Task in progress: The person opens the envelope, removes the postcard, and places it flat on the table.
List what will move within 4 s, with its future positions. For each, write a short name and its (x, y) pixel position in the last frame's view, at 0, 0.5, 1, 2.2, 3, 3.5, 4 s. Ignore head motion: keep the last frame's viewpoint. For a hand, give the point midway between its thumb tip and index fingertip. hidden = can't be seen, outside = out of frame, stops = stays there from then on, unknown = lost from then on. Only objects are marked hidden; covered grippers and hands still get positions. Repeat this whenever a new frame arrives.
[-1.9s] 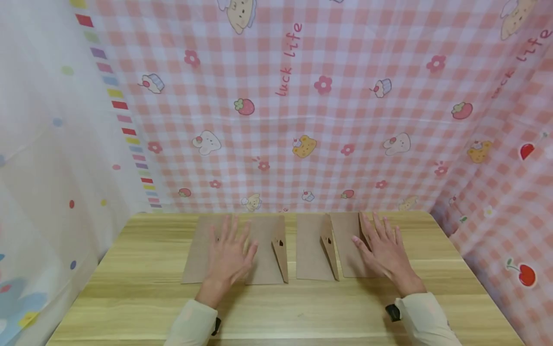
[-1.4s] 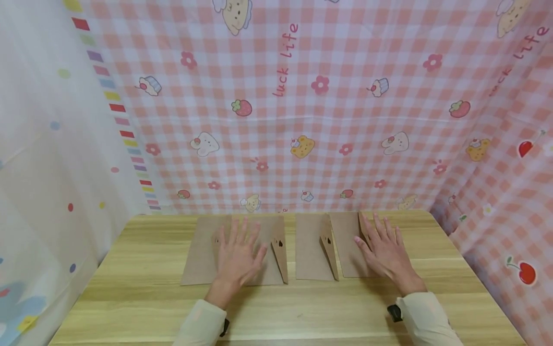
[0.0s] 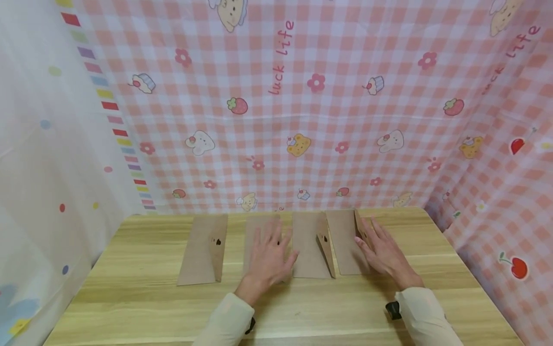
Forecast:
left hand: (293, 235) (305, 239) (318, 244) (350, 262) (362, 272) (363, 274) unknown

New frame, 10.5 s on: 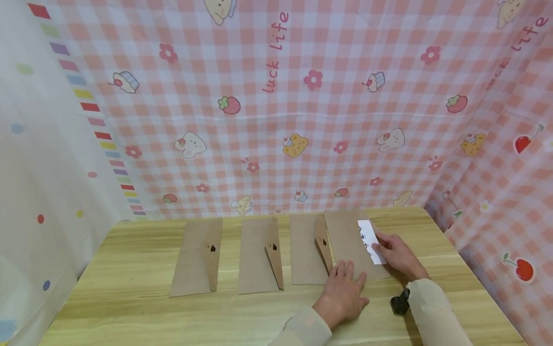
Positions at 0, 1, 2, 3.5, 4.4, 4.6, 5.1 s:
right hand: (367, 235) (367, 232) (366, 233) (372, 232) (378, 231) (379, 231) (383, 230)

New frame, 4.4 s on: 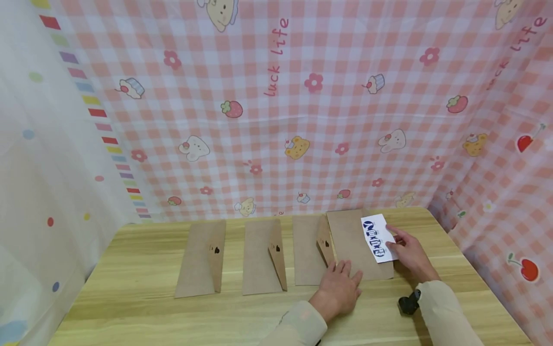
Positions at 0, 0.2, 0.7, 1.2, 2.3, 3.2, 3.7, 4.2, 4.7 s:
white postcard with blue logo: (376, 239) (378, 240) (380, 240) (384, 240) (389, 239) (399, 242) (404, 243) (406, 245) (407, 254)
right hand: (381, 232) (382, 231) (386, 231) (388, 233) (393, 230) (402, 234) (407, 234) (408, 235) (409, 239)

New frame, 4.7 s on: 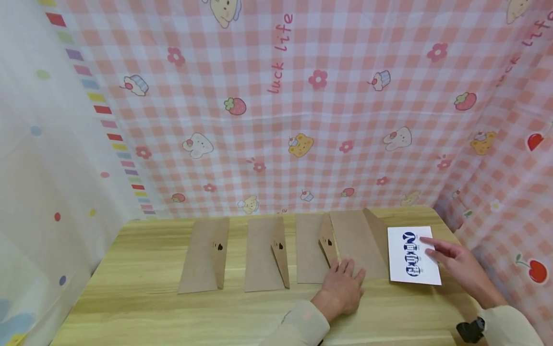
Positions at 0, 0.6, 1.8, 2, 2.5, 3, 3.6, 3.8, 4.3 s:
white postcard with blue logo: (411, 254) (415, 263) (414, 285) (413, 289) (411, 296) (408, 305) (401, 315) stops
right hand: (414, 239) (416, 247) (413, 267) (412, 271) (410, 278) (406, 285) (401, 295) stops

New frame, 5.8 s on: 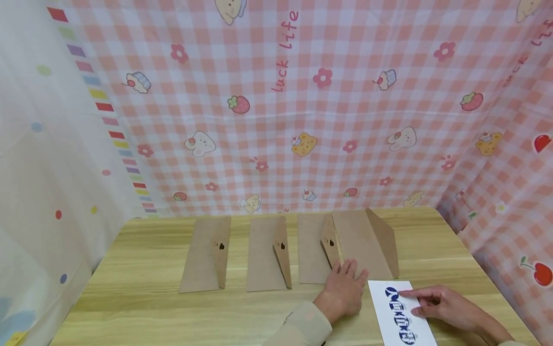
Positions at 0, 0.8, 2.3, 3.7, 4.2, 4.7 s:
right hand: (400, 296) (400, 295) (393, 267) (347, 251) (338, 246) (334, 244)

